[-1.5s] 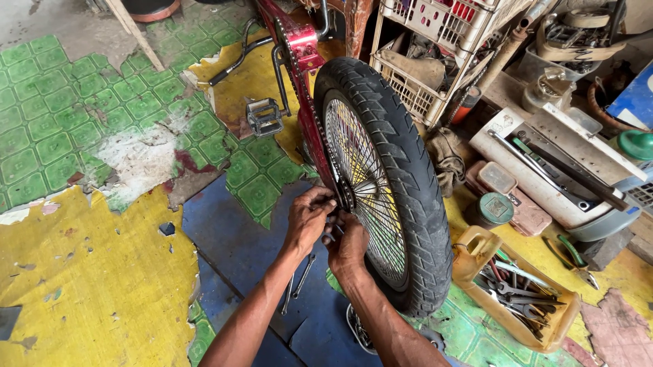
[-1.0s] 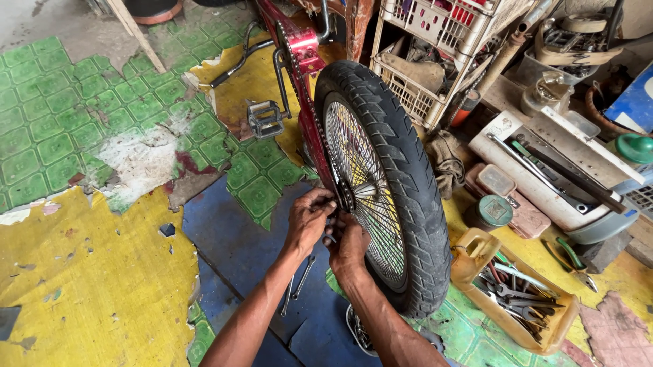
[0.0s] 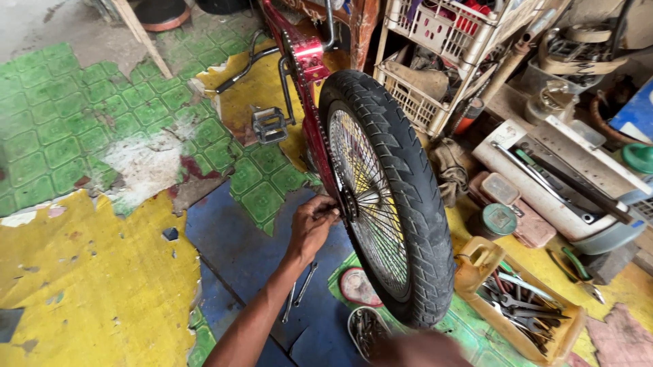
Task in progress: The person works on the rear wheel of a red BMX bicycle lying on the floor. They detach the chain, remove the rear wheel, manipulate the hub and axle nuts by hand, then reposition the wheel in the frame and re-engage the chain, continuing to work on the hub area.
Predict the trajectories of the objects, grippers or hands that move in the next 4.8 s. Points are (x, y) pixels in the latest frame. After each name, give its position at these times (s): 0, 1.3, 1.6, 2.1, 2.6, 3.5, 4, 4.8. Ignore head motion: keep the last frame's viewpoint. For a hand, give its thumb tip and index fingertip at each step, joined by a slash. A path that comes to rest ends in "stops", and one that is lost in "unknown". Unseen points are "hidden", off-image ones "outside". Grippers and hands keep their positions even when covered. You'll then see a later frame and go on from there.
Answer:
right hand: (389, 299)/(382, 306) (347, 222)/(344, 223) (350, 218)/(342, 219) (348, 218)/(340, 220) (351, 216)/(340, 218) (437, 270)/(414, 263) (397, 201)/(397, 193) (392, 183)/(387, 185)

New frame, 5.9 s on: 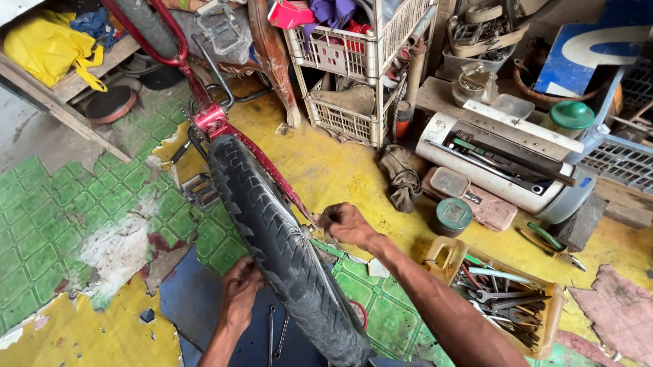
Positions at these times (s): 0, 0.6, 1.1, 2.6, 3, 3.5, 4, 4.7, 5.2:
rear bicycle wheel with black tire: (288, 250) (288, 251) (302, 245) (326, 231) (324, 233) (339, 219) (337, 217) (327, 236) (318, 242)
left hand: (265, 259)/(269, 253) (260, 258)/(262, 252) (266, 251)/(271, 252) (282, 258)/(291, 259) (283, 259)/(290, 257) (235, 210)/(246, 216) (236, 173)/(222, 171) (269, 261)/(273, 261) (292, 275)/(300, 269)
right hand: (317, 217)/(318, 226) (310, 213)/(314, 226) (314, 213)/(327, 226) (320, 218)/(317, 195) (321, 219)/(316, 192) (383, 236)/(384, 205) (387, 267)/(400, 226) (366, 333)/(385, 282) (352, 328)/(363, 278)

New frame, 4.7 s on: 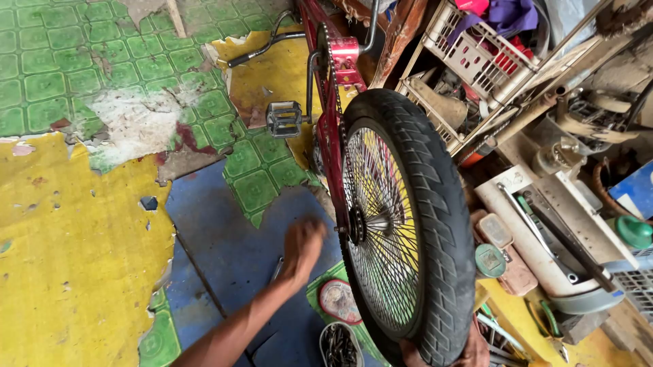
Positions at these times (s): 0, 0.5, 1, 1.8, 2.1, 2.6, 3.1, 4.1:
left hand: (320, 217)/(324, 220) (339, 243)/(348, 240) (348, 228)/(356, 232) (345, 227)/(349, 230) (340, 221)/(342, 220) (349, 219)/(341, 229) (356, 219)/(348, 227) (355, 220)/(349, 226)
right hand: (408, 334)/(455, 299) (409, 326)/(438, 285) (430, 301)/(449, 271) (439, 298)/(509, 261) (327, 292)/(324, 290) (353, 230)/(350, 230) (359, 226)/(348, 225) (362, 225)/(350, 223)

